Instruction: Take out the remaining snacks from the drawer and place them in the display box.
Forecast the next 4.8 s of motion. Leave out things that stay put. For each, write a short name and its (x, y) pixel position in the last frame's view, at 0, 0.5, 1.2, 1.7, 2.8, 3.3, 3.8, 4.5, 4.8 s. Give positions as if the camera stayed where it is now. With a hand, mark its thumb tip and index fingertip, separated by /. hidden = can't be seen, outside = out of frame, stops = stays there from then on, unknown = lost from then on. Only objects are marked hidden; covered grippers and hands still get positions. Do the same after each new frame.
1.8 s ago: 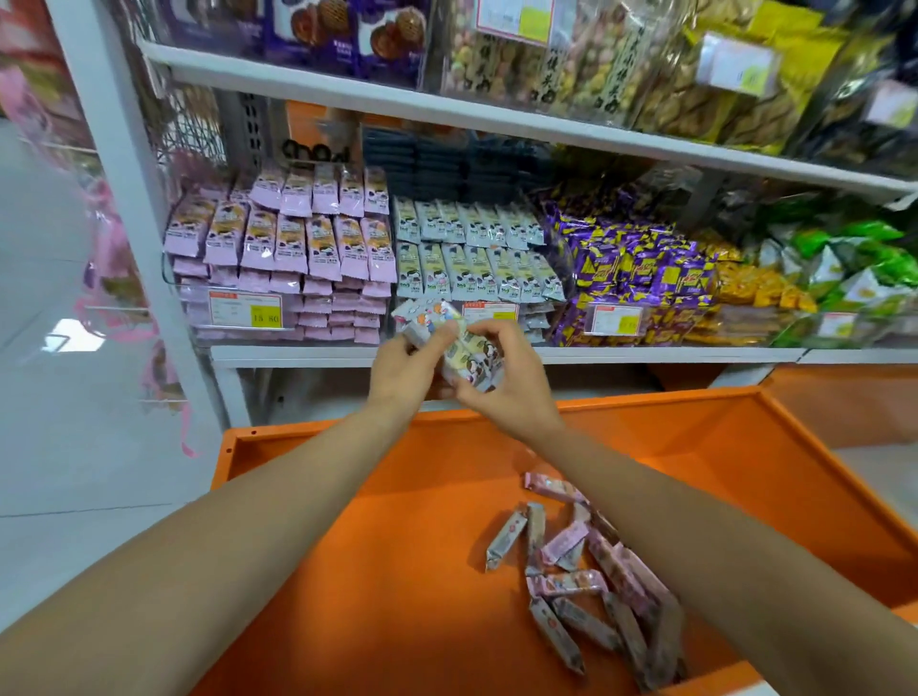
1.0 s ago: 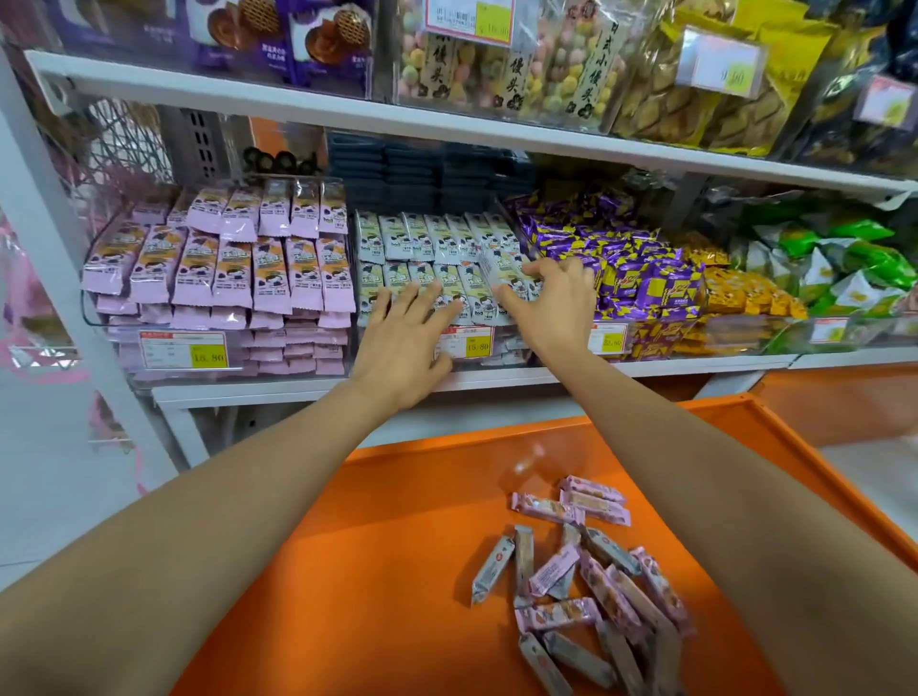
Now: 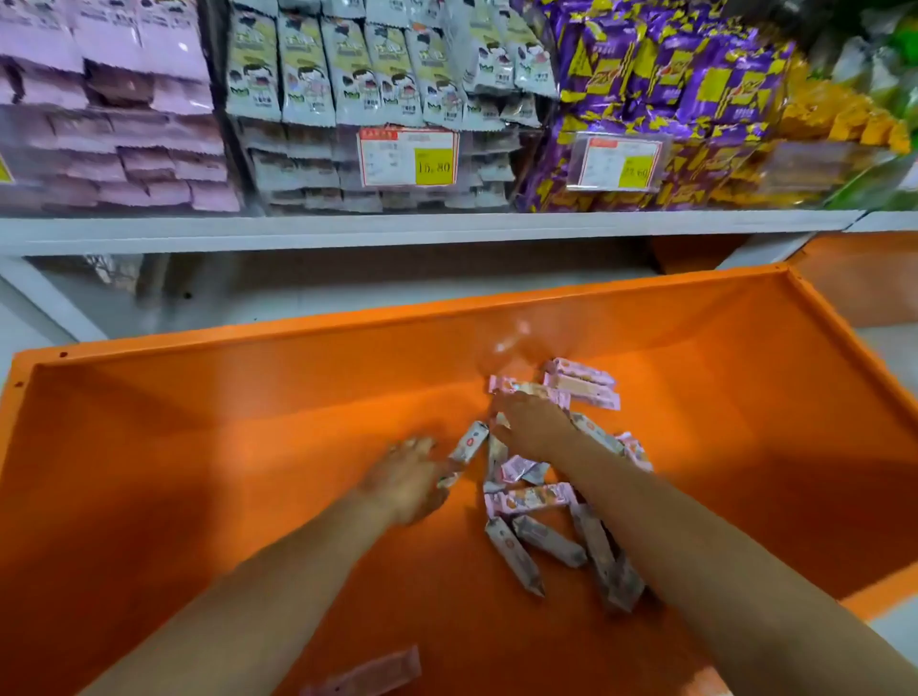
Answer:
pale green snack bar: (466, 446) (430, 436) (355, 453) (335, 460) (312, 410) (354, 345) (382, 72) (385, 24) (380, 39)
pale green snack bar: (496, 459) (465, 440) (405, 446) (361, 440) (320, 407) (369, 354) (395, 29) outside (425, 30)
left hand: (447, 488)/(465, 456) (416, 485)/(432, 450) (351, 473)/(327, 458) (327, 450)/(337, 457) (333, 423)/(322, 419) (387, 374)/(388, 363) (318, 114)/(314, 88) (391, 137)/(399, 35) (403, 108)/(364, 58)
right hand: (489, 419)/(490, 410) (459, 436)/(452, 412) (404, 462)/(404, 416) (373, 443)/(382, 423) (355, 406)/(350, 395) (371, 389)/(386, 336) (404, 121)/(445, 72) (436, 39)/(437, 23) (459, 68)/(449, 37)

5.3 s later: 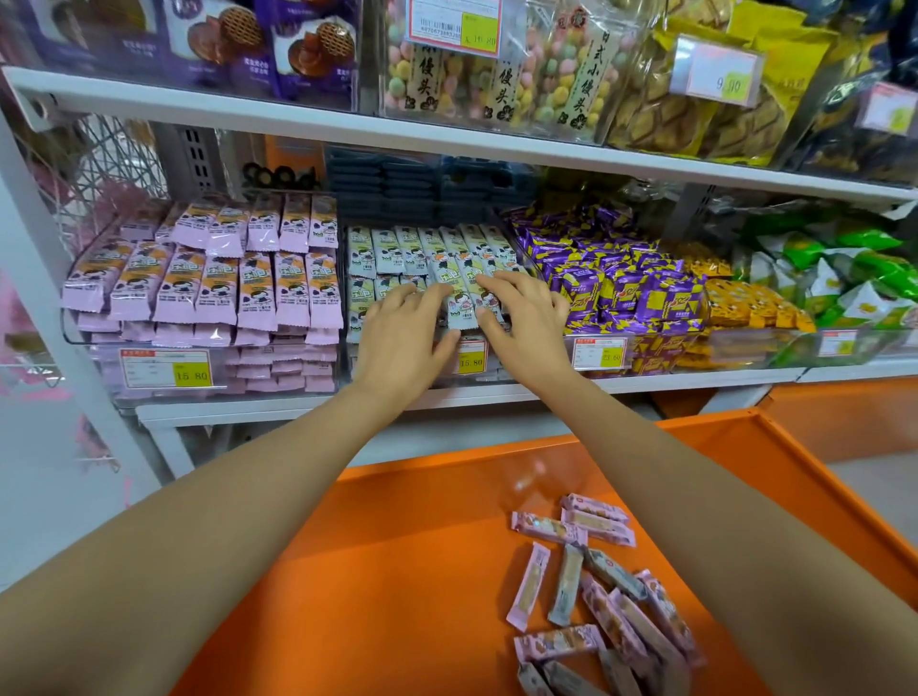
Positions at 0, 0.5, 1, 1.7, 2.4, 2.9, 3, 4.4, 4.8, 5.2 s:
pink snack bar: (528, 585) (528, 585) (528, 585) (512, 567) (500, 538) (476, 545) (460, 551) (334, 613) (324, 605) (316, 606)
pink snack bar: (549, 528) (549, 528) (549, 528) (549, 528) (549, 528) (481, 521) (466, 526) (387, 572) (381, 607) (379, 570)
pale green snack bar: (567, 584) (567, 584) (567, 584) (527, 607) (514, 579) (486, 588) (470, 596) (438, 656) stops
pale green snack bar: (614, 574) (614, 574) (614, 574) (614, 574) (614, 574) (507, 546) (492, 550) (476, 592) stops
pink snack bar: (595, 508) (595, 508) (595, 508) (595, 508) (589, 501) (550, 513) (535, 517) (485, 531) stops
pink snack bar: (598, 527) (598, 527) (598, 527) (598, 527) (596, 523) (552, 538) (538, 541) (494, 557) stops
left hand: (455, 327)/(447, 285) (453, 400)/(457, 376) (444, 606)/(453, 551) (475, 613)/(481, 559) (518, 593)/(511, 556) (493, 591)/(481, 534) (478, 600)/(466, 540) (325, 616)/(342, 609) (323, 598)/(331, 609) (320, 610)/(329, 612)
right hand: (482, 306)/(479, 279) (497, 360)/(486, 356) (517, 543)/(530, 506) (514, 543)/(532, 515) (565, 516)/(585, 496) (522, 539)/(543, 513) (506, 543)/(527, 516) (402, 581)/(399, 542) (408, 590)/(385, 565) (385, 593)/(399, 562)

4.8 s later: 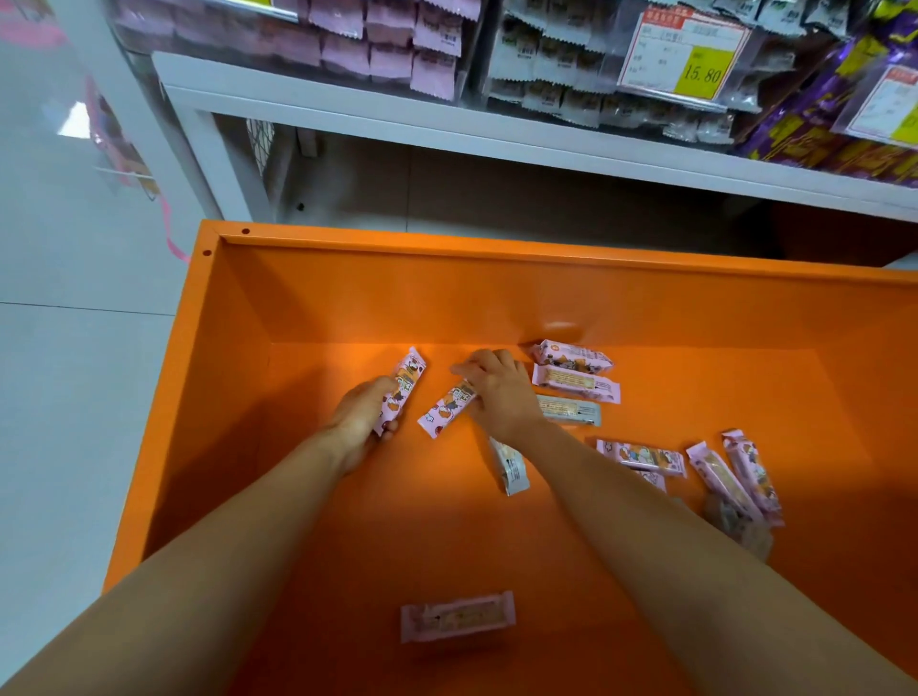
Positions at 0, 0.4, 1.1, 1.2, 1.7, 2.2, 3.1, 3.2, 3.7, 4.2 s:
pink snack bar: (400, 390) (391, 390) (404, 414) (409, 419) (417, 417) (420, 395) (390, 15) outside hidden outside
pink snack bar: (449, 406) (448, 371) (473, 377) (476, 371) (418, 391) (426, 374) outside outside outside outside
left hand: (392, 384)/(401, 396) (387, 396)/(398, 399) (390, 424)/(404, 417) (385, 432)/(398, 417) (389, 406)/(370, 391) (394, 352)/(370, 381) outside/(291, 41) outside outside outside
right hand: (481, 396)/(457, 367) (456, 394)/(472, 368) (489, 382)/(495, 367) (494, 380)/(498, 362) (447, 401)/(438, 378) (437, 413)/(445, 363) (440, 151)/(463, 28) (426, 38)/outside outside outside

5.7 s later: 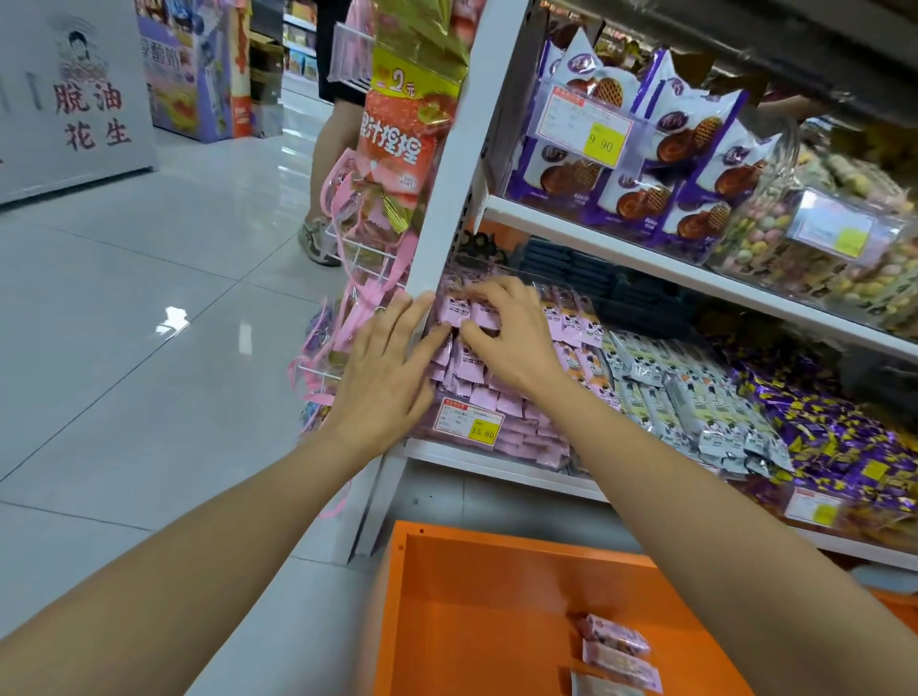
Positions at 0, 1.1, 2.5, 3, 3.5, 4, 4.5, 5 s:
pink snack bar: (453, 307) (449, 288) stops
pink snack bar: (485, 313) (474, 294) stops
pale green snack bar: outside outside (512, 673) (496, 663) (489, 650) (488, 650) (485, 648) (508, 630)
pale green snack bar: (607, 687) (607, 687) (589, 687) outside (552, 682) (543, 693) (536, 652) (537, 631)
left hand: (420, 374)/(437, 322) (528, 520)/(526, 502) outside (508, 695)/(506, 688) (502, 678)/(494, 665) (501, 676)/(493, 663) (497, 676)/(490, 663) (542, 670)/(525, 649)
right hand: (465, 316)/(463, 294) (578, 438)/(562, 439) outside/(590, 654) outside/(561, 660) (565, 665)/(544, 638) (565, 689)/(546, 676) (556, 682)/(556, 648) (541, 663)/(544, 630)

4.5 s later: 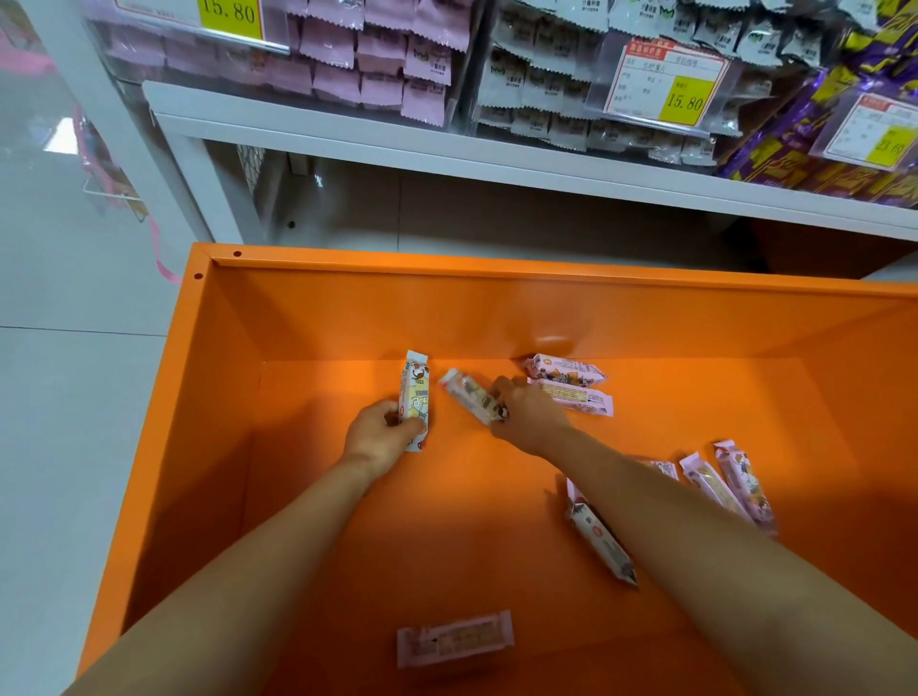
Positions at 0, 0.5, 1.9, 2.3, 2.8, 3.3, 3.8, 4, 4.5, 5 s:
pale green snack bar: (415, 399) (428, 378) (445, 345) (488, 270) outside outside outside outside outside hidden
pale green snack bar: (473, 396) (456, 373) (464, 323) (510, 253) outside outside outside outside outside hidden
pink snack bar: (564, 370) (564, 370) (564, 370) (564, 370) (564, 370) (564, 370) (564, 370) (564, 370) (550, 368) (502, 395)
pink snack bar: (572, 397) (572, 397) (572, 397) (572, 397) (572, 397) (572, 397) (572, 397) (572, 397) (555, 393) (516, 419)
left hand: (420, 421)/(417, 411) (461, 409)/(445, 391) (443, 328)/(417, 339) (496, 223)/(481, 245) outside (494, 43)/outside (537, 122)/(548, 43) (533, 268)/(538, 241) (464, 456)/(483, 405) (467, 455)/(463, 432)
right hand: (493, 420)/(496, 391) (458, 402)/(467, 371) (466, 388)/(479, 318) (516, 324)/(529, 227) outside outside outside (606, 198)/(594, 195) (565, 406)/(569, 359) (527, 429)/(525, 387)

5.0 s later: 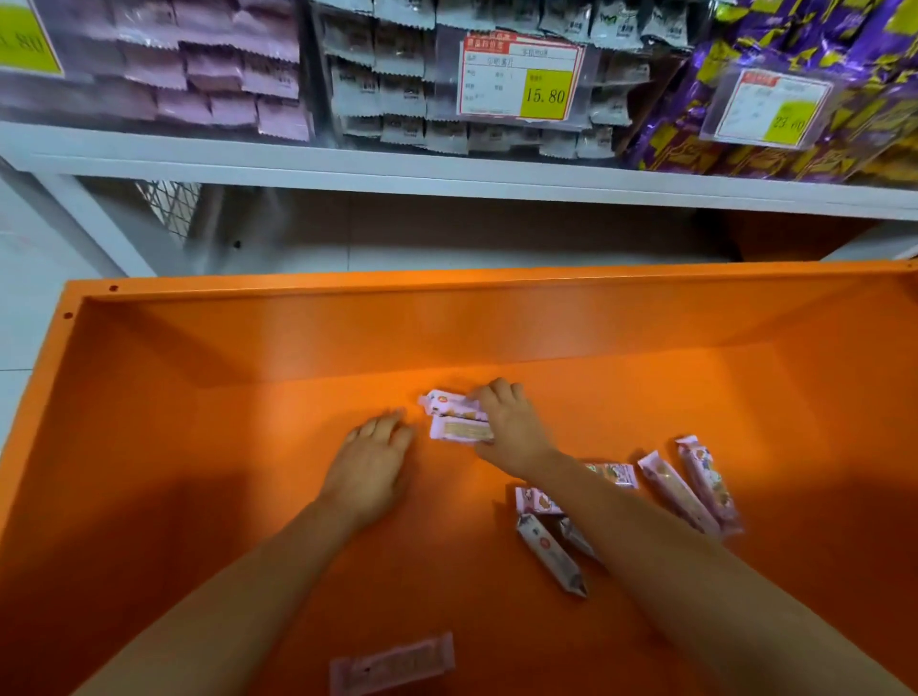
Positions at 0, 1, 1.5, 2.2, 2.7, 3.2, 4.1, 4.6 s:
pink snack bar: (452, 405) (386, 444) (385, 459) (372, 459) (363, 455) (361, 450) (326, 426) (20, 226)
pink snack bar: (463, 429) (476, 444) (432, 405) (411, 406) (433, 442) (396, 411) (346, 397) (122, 174)
left hand: (406, 472)/(408, 447) (349, 440)/(364, 428) (375, 460)/(379, 421) (349, 452)/(377, 430) (345, 454)/(371, 425) (372, 454)/(344, 404) (329, 375)/(323, 385) outside/(67, 138)
right hand: (474, 439)/(472, 396) (504, 419)/(478, 398) (450, 443)/(452, 394) (423, 427)/(429, 405) (452, 408)/(429, 393) (410, 434)/(410, 395) (358, 446)/(353, 379) (261, 291)/(231, 166)

